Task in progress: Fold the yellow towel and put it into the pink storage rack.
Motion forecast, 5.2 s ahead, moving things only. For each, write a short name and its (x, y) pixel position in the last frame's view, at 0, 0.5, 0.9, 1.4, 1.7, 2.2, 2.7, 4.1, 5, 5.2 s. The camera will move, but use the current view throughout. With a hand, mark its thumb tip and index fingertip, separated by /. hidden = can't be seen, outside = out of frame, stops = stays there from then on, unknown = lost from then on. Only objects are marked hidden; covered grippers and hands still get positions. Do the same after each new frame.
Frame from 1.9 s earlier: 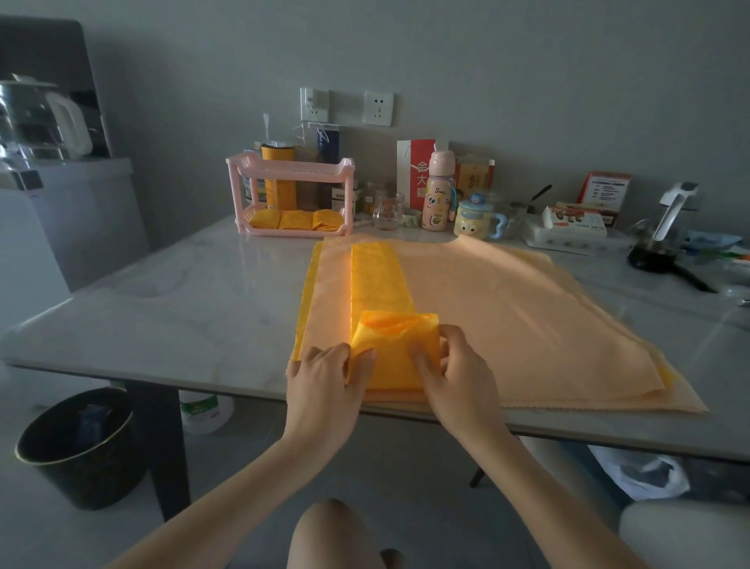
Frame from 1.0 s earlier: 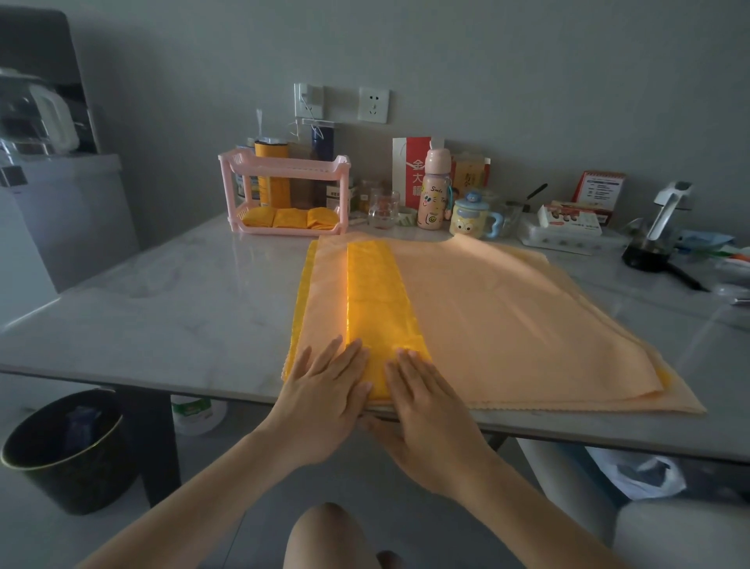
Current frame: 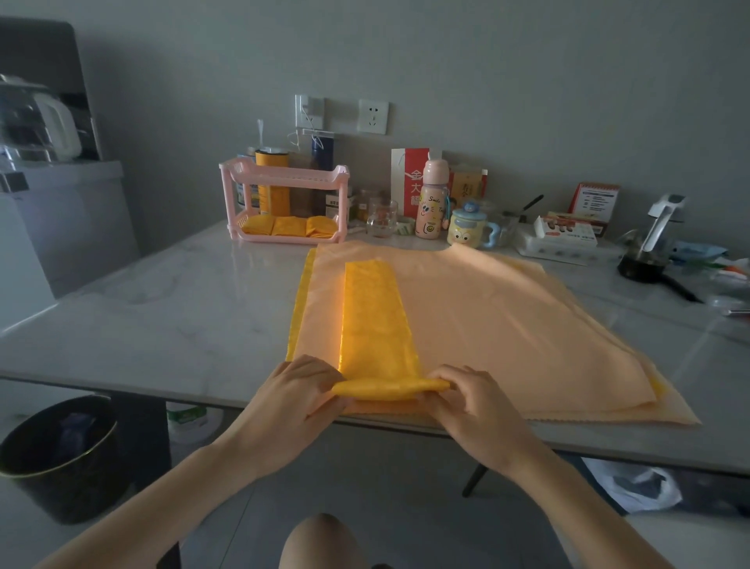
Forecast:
yellow towel: (379, 332) (376, 329) (376, 329) (373, 324) (373, 322) (376, 318) (380, 337) (374, 326) (379, 352) (377, 347)
left hand: (357, 396)/(350, 401) (346, 355)/(338, 334) (352, 371)/(369, 337) (356, 367)/(362, 336) (362, 361)/(359, 339) (367, 365)/(358, 341) (350, 363)/(340, 371) (348, 346)/(360, 329) (349, 366)/(345, 375) (347, 343)/(338, 352)
right hand: (413, 390)/(411, 403) (410, 345)/(423, 365) (421, 368)/(419, 348) (370, 394)/(383, 345) (381, 380)/(380, 351) (406, 362)/(384, 352) (404, 349)/(413, 358) (370, 371)/(378, 338) (396, 365)/(404, 375) (394, 341)/(415, 334)

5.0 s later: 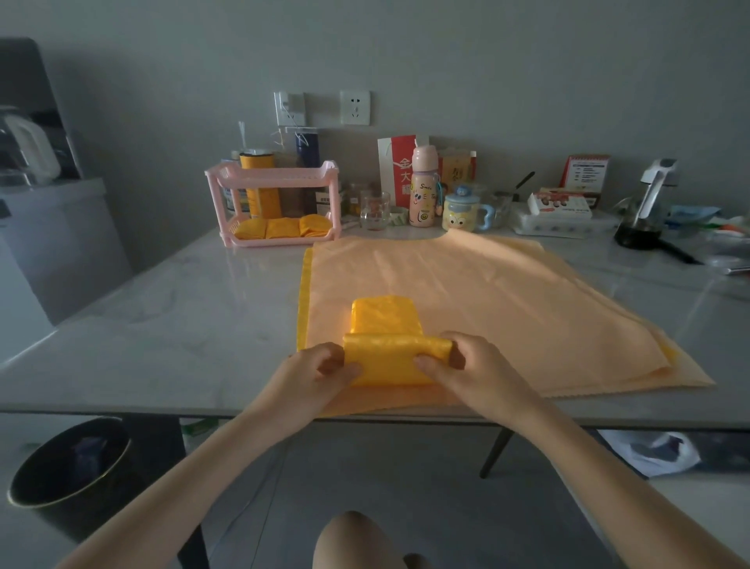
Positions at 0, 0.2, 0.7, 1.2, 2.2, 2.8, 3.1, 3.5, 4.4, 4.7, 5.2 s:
yellow towel: (390, 344) (387, 340) (383, 327) (384, 333) (389, 312) (390, 310) (339, 284) (282, 280) (250, 221) stops
left hand: (361, 361)/(358, 370) (357, 338)/(349, 347) (346, 369)/(363, 354) (360, 342)/(369, 327) (358, 305)/(345, 314) (368, 282)/(348, 291) (316, 260)/(312, 261) (263, 251)/(257, 252) (229, 255)/(238, 245) (229, 260)/(242, 254) (230, 269)/(241, 265)
right hand: (409, 356)/(418, 365) (404, 332)/(424, 322) (376, 355)/(375, 340) (370, 375)/(384, 338) (412, 299)/(426, 301) (407, 300)/(423, 311) (348, 265)/(358, 273) (295, 276)/(291, 270) (253, 220)/(258, 215) (225, 229)/(229, 229) (250, 258)/(245, 232)

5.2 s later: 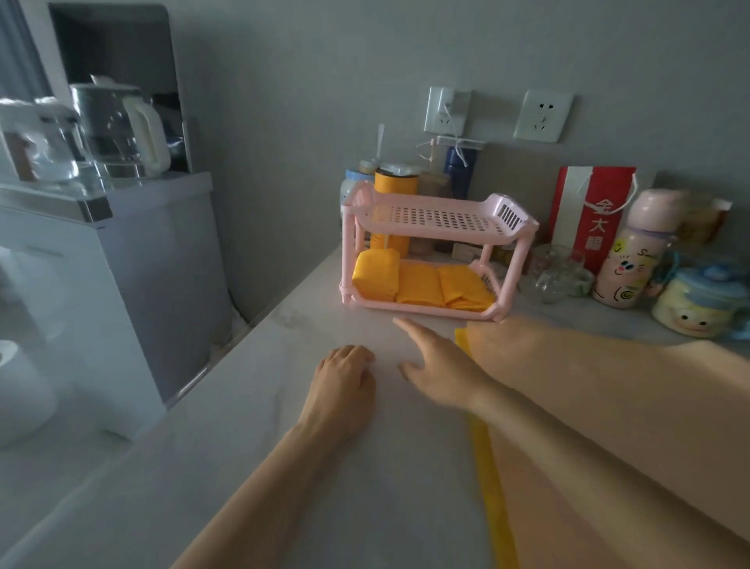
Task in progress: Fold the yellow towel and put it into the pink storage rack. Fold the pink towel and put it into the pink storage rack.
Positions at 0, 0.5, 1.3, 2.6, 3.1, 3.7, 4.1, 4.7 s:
peach-pink towel: (633, 422) (633, 422) (690, 508) (553, 468) (545, 449) (552, 460) (545, 460) (534, 441)
left hand: (361, 363)/(374, 353) (376, 427)/(384, 419) unknown
right hand: (395, 357)/(391, 308) outside outside unknown

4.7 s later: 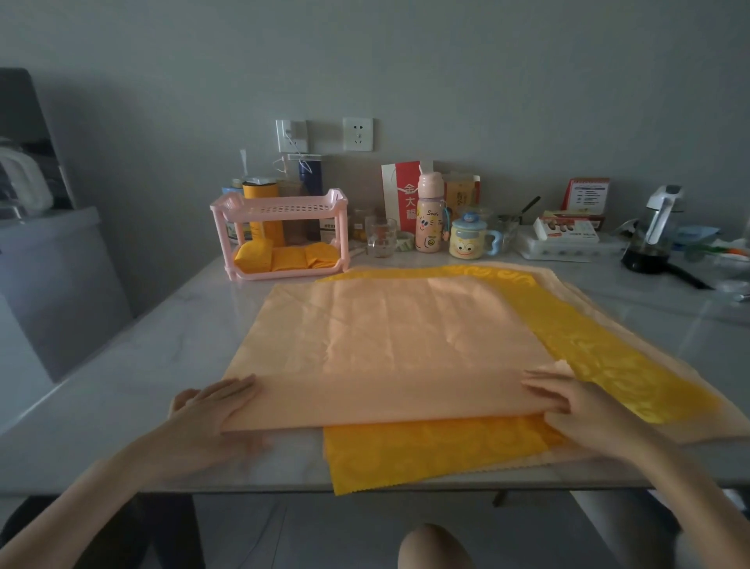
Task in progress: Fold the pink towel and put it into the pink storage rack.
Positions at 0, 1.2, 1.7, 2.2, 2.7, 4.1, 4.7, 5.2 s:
peach-pink towel: (389, 352) (407, 367) (410, 364) (411, 365) (409, 369) (419, 385) stops
left hand: (281, 441)/(269, 374) (220, 372)/(219, 401) (338, 375)/(345, 362) (331, 417)/(332, 360) (311, 405)/(302, 365) (228, 410)/(219, 428) (244, 368)/(235, 394) (255, 366)/(249, 351)
right hand: (542, 407)/(512, 372) (576, 387)/(602, 414) (413, 381)/(406, 348) (406, 425)/(414, 364) (493, 418)/(486, 363) (633, 427)/(606, 427) (585, 377)/(608, 404) (596, 387)/(592, 366)

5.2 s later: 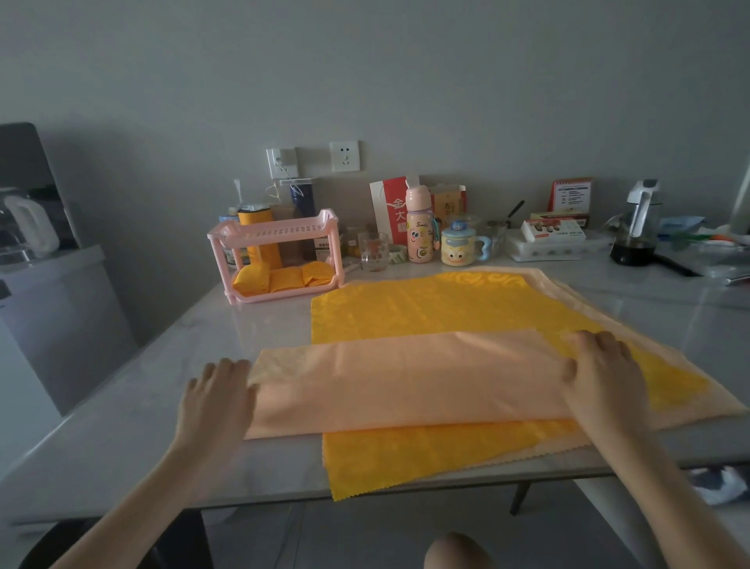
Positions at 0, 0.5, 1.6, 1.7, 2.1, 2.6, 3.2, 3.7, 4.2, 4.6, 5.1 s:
left hand: (254, 382)/(248, 368) (380, 408)/(367, 373) (294, 417)/(275, 380) (283, 434)/(277, 381) (243, 414)/(265, 388) (218, 394)/(205, 417) (229, 383)/(221, 406) (266, 357)/(261, 348) (348, 392)/(340, 364) (282, 398)/(278, 368) (320, 417)/(322, 380)
right hand: (582, 376)/(577, 356) (394, 411)/(399, 367) (534, 406)/(532, 357) (532, 425)/(532, 360) (558, 402)/(533, 368) (583, 380)/(572, 364) (560, 359)/(571, 369) (496, 366)/(498, 339) (400, 395)/(414, 357) (488, 379)/(499, 351) (482, 412)/(472, 369)

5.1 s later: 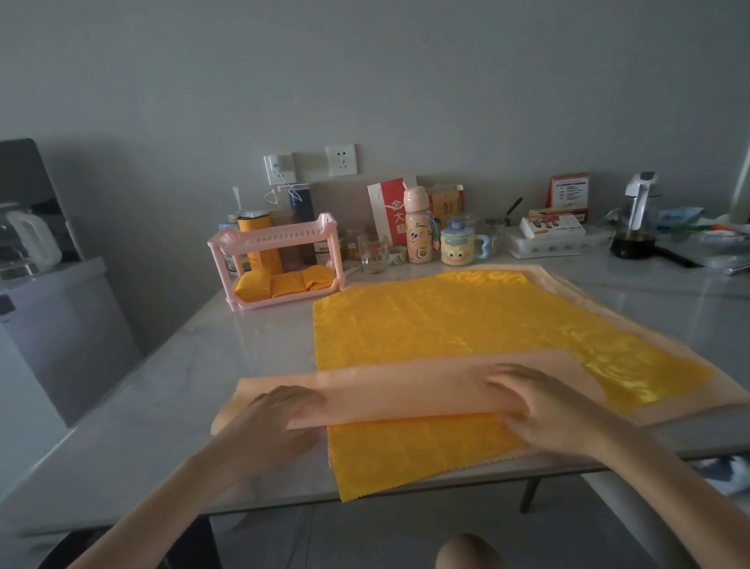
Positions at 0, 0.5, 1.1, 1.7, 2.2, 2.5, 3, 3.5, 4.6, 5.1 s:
peach-pink towel: (408, 388) (409, 364) (444, 364) (443, 367) (437, 380) (430, 388) (424, 380) (424, 373) (422, 370) (421, 366)
left hand: (325, 420)/(326, 384) (299, 349)/(310, 350) (432, 335)/(427, 321) (480, 474)/(461, 395) (422, 474)/(448, 423) (399, 463)/(437, 426) (401, 455)/(394, 450) (394, 427)/(401, 389) (411, 436)/(404, 392) (396, 427)/(414, 418)
right hand: (487, 411)/(475, 368) (525, 362)/(504, 358) (457, 386)/(458, 386) (484, 413)/(486, 385) (493, 432)/(477, 401) (481, 480)/(464, 437) (458, 446)/(466, 471) (458, 441)/(466, 412) (429, 433)/(438, 445) (463, 426)/(438, 421)

